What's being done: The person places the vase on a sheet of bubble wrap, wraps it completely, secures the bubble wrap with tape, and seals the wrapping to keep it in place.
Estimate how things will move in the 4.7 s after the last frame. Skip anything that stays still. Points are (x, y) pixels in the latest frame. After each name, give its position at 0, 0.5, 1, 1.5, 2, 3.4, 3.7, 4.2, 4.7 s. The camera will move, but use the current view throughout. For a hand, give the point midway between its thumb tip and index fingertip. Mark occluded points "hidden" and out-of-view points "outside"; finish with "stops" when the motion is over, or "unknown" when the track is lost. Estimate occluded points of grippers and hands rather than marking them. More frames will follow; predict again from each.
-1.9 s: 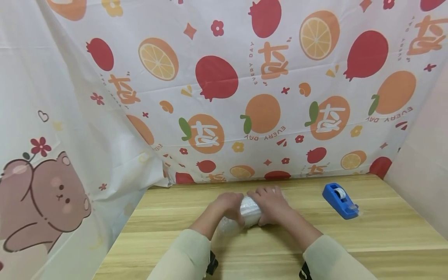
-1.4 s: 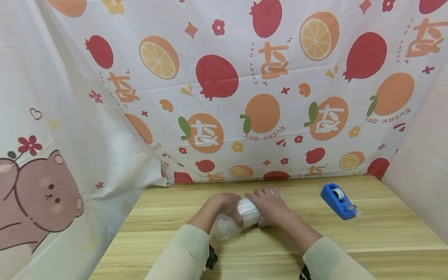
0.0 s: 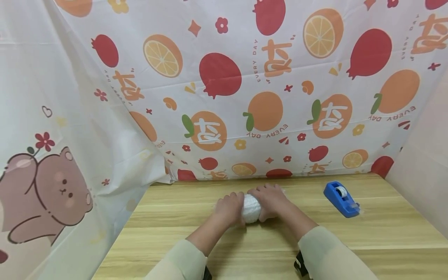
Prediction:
left hand: (230, 215) (230, 212) (230, 211) (232, 210) (232, 212) (233, 211) (233, 210) (235, 212) (239, 205)

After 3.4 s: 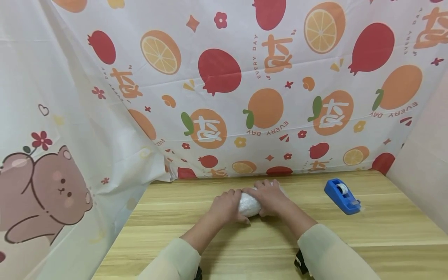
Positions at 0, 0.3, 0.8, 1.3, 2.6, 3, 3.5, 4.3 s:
left hand: (234, 209) (233, 208) (235, 210) (239, 204) (239, 198) (243, 198) (248, 199) (256, 208)
right hand: (240, 203) (240, 203) (242, 201) (244, 198) (251, 185) stops

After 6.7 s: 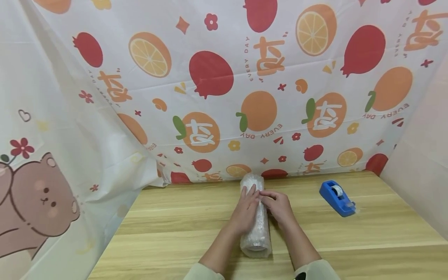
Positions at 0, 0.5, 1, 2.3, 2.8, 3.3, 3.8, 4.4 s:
right hand: (248, 196) (247, 195) (246, 195) (347, 205) (344, 212) unknown

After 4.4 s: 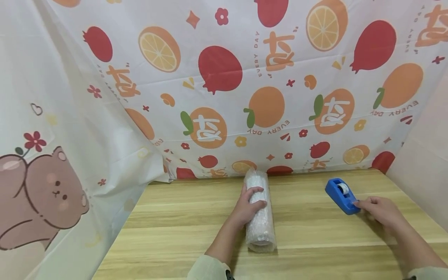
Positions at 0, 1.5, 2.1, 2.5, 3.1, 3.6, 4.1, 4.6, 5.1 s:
piece of clear tape: hidden hidden hidden hidden hidden (355, 205) (358, 208) (361, 204) (343, 188)
right hand: (350, 208) (349, 206) (348, 206) (347, 208) (346, 207) (346, 208) (348, 212) (350, 206) (332, 194)

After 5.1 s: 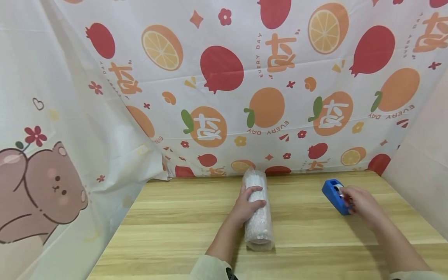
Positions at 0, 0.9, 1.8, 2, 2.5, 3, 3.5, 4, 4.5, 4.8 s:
piece of clear tape: (340, 189) (272, 190) (262, 191) (261, 192) (260, 194) stops
right hand: (329, 194) (263, 194) (254, 195) (254, 196) (254, 198) stops

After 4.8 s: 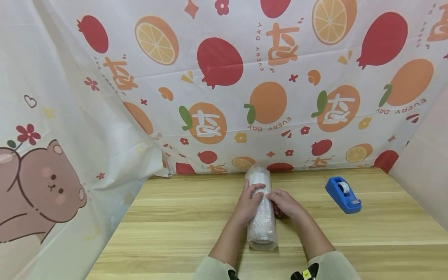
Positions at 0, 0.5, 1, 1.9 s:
left hand: (253, 190) (245, 184) stops

